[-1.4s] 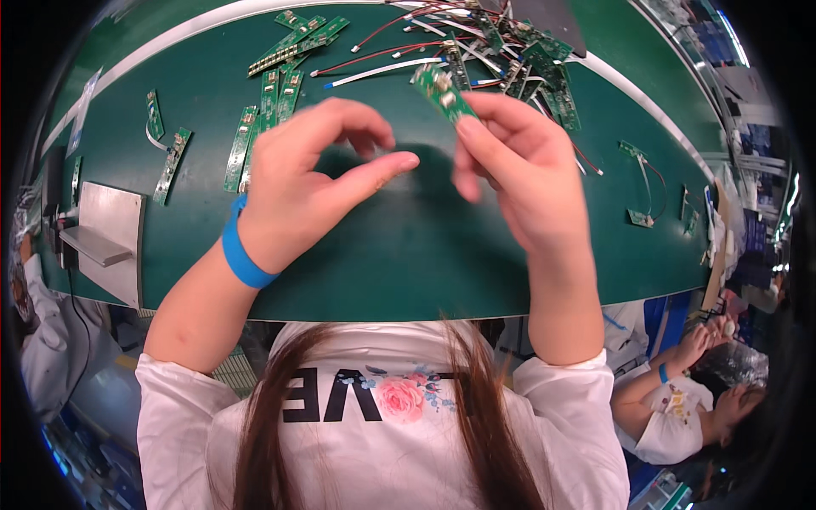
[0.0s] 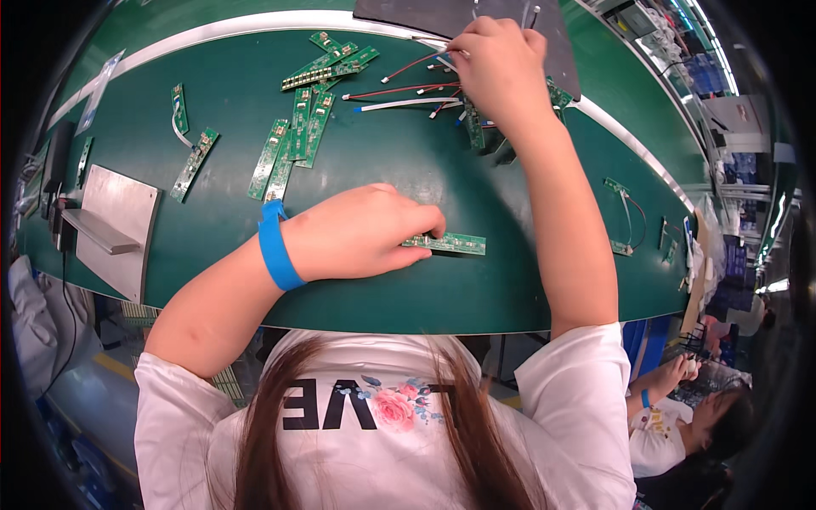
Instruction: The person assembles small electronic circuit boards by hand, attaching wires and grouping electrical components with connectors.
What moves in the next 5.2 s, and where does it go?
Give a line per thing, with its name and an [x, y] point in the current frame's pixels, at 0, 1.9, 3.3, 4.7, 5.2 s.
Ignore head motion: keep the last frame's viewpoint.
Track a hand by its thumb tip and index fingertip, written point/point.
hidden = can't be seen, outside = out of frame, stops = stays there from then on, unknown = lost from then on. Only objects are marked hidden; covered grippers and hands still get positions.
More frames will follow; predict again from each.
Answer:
narrow green circuit board with white socket: [442, 242] [444, 230] [427, 264] [410, 144] [437, 196]
green circuit board with ribbon cable and red wire: hidden [523, 169] hidden [560, 243] [499, 239]
left hand: [416, 256]/[428, 235] [419, 246]/[429, 223] [410, 276]/[416, 253] [391, 166]/[392, 136] [421, 214]/[423, 182]
right hand: [458, 56]/[456, 42] [633, 101]/[632, 90] [520, 203]/[518, 194] [619, 230]/[605, 227] [509, 217]/[502, 217]

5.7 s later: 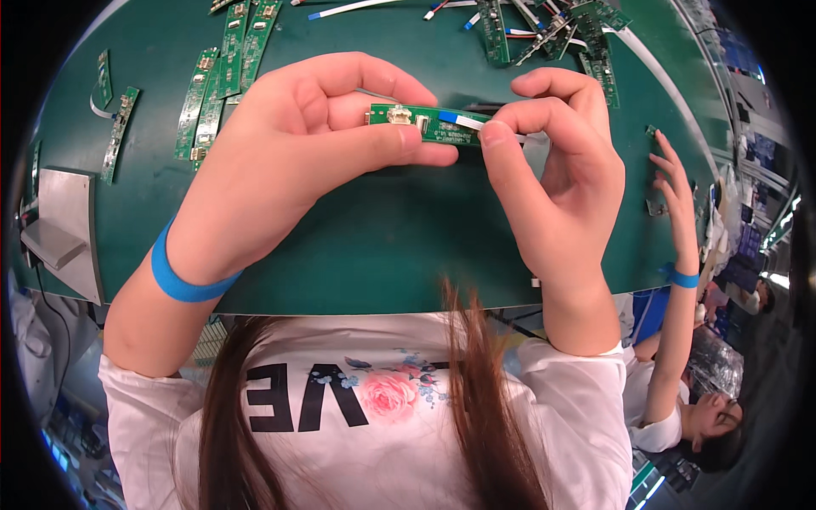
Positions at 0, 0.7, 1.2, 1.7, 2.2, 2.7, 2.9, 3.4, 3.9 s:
green circuit board with ribbon cable and red wire: [491, 108] [468, 104] [465, 103] [465, 104] [461, 101] [458, 101] stops
right hand: [498, 134]/[499, 129] [474, 145]/[476, 140] [473, 147]/[475, 141] [471, 154]/[469, 147] [469, 150]/[466, 142] [463, 139]/[469, 133] [457, 140]/[462, 134] [461, 145]/[465, 139] [451, 146]/[456, 138]

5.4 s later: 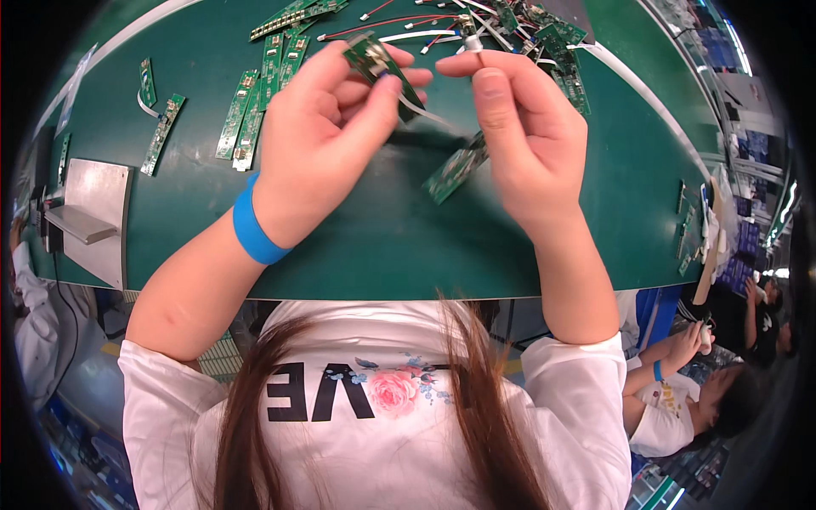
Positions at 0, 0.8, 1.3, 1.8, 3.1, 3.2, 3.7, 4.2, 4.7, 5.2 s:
narrow green circuit board with white socket: [384, 76] [398, 99] [414, 114] [429, 130] [632, 140] stops
green circuit board with ribbon cable and red wire: [459, 167] [539, 117] [526, 117] hidden [641, 209] stops
narrow green circuit board with white socket: [270, 70] [270, 70] [270, 70] [270, 70] [435, 157] [440, 170] [434, 162] [440, 165] [435, 174] [427, 165]
green circuit board with ribbon cable and red wire: [474, 51] [474, 51] [474, 51] [474, 51] [474, 51] [474, 51] [474, 51] [565, 100] [510, 185] [512, 198]
left hand: [389, 87]/[395, 54] [392, 116]/[422, 67] [397, 136]/[429, 90] [415, 134]/[432, 98] [404, 166]/[417, 147] [396, 182]/[411, 164] [404, 184]/[426, 148] [404, 183]/[433, 151] [411, 186]/[449, 142] [409, 183]/[442, 140]
right hand: [470, 82]/[452, 69] [450, 120]/[443, 106] [444, 131]/[447, 117] [467, 132]/[471, 122] [454, 145]/[462, 183] [456, 155]/[470, 193] [510, 74]/[521, 86] [553, 105]/[560, 129] [500, 196]/[494, 136] [451, 176]/[447, 130]

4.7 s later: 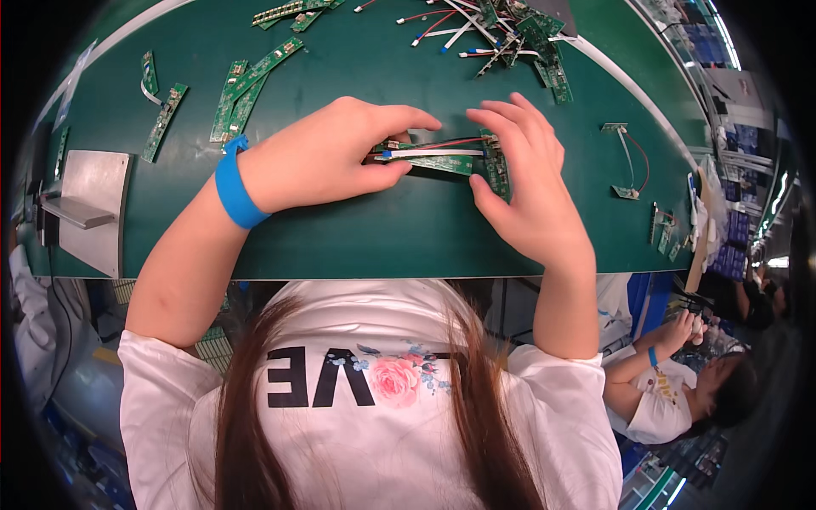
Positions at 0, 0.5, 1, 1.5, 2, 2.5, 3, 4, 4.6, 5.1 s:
narrow green circuit board with white socket: [425, 159] [417, 151] [421, 126] [365, 30] [416, 115] stops
green circuit board with ribbon cable and red wire: [496, 166] [499, 177] [495, 151] [517, 134] [503, 136] [492, 132] [492, 132] [492, 129] stops
left hand: [402, 167]/[438, 126] [401, 165]/[431, 125] [400, 135]/[417, 84] [350, 42]/[351, 16] [402, 116]/[411, 99] [400, 108]/[415, 98] stops
right hand: [487, 178]/[480, 120] [440, 156]/[436, 116] [478, 92]/[473, 89] [498, 75]/[489, 67] [457, 125]/[454, 118] [457, 126]/[458, 124] [456, 125]/[455, 120] [456, 122]/[455, 118] [453, 122]/[453, 120] [452, 123]/[449, 117]

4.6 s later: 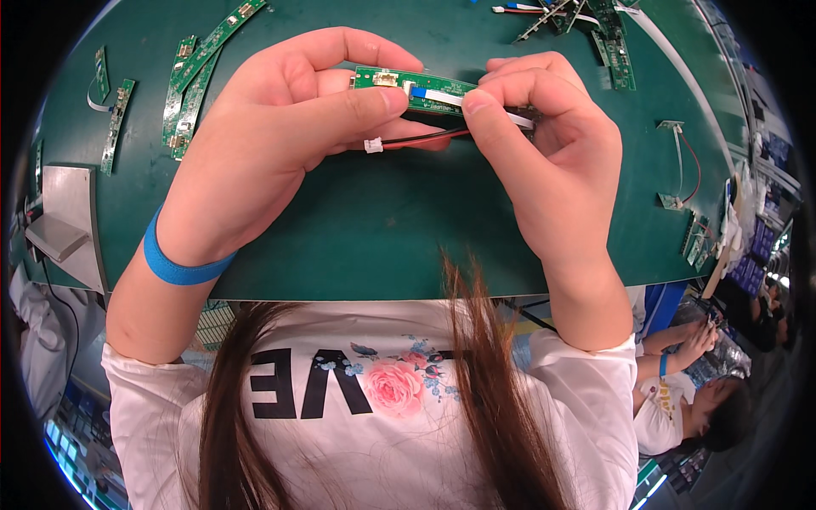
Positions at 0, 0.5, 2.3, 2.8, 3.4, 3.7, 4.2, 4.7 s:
narrow green circuit board with white socket: [416, 91] [419, 94] [317, 41] [322, 33] [373, 48] [395, 85] [408, 82] [520, 114]
green circuit board with ribbon cable and red wire: [525, 121] [522, 119] [447, 117] [482, 224] [463, 179] [429, 136] [508, 150] [557, 163]
left hand: [393, 89]/[416, 68] [393, 95]/[421, 71] [324, 41]/[349, 7] [331, 40]/[328, 44] [391, 64]/[408, 39] [400, 95]/[413, 34] [384, 109]/[426, 49] [394, 82]/[396, 34]
right hand: [473, 108]/[474, 103] [471, 110]/[467, 100] [487, 66]/[477, 67] [555, 90]/[542, 94] [475, 91]/[463, 95] [440, 94]/[448, 90] [446, 99]/[453, 88] [564, 97]/[567, 101]

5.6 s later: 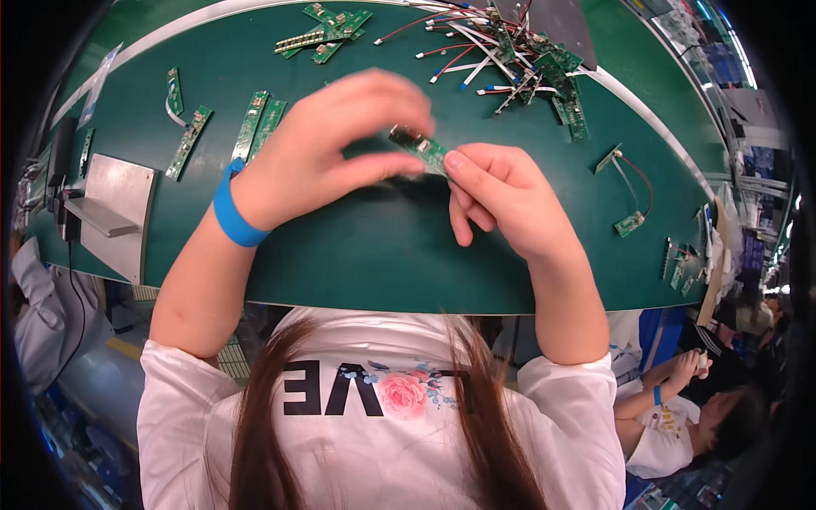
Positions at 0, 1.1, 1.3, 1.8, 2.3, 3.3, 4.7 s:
narrow green circuit board with white socket: [427, 152] [428, 193] [437, 187] [436, 156] [433, 174] [427, 162] [426, 157]
green circuit board with ribbon cable and red wire: hidden hidden hidden [464, 173] [481, 225] [477, 207] [486, 193]
left hand: [408, 152]/[417, 106] [400, 213]/[398, 191] [407, 210]/[402, 188] [415, 177]/[415, 142] [417, 173]/[432, 150] [412, 162]/[430, 149] [414, 161]/[434, 150]
right hand: [445, 156]/[456, 200] [453, 40]/[469, 48] [471, 35]/[482, 34] [499, 142]/[493, 140] [466, 173]/[467, 167] [445, 175]/[454, 167] [447, 168]/[462, 168]

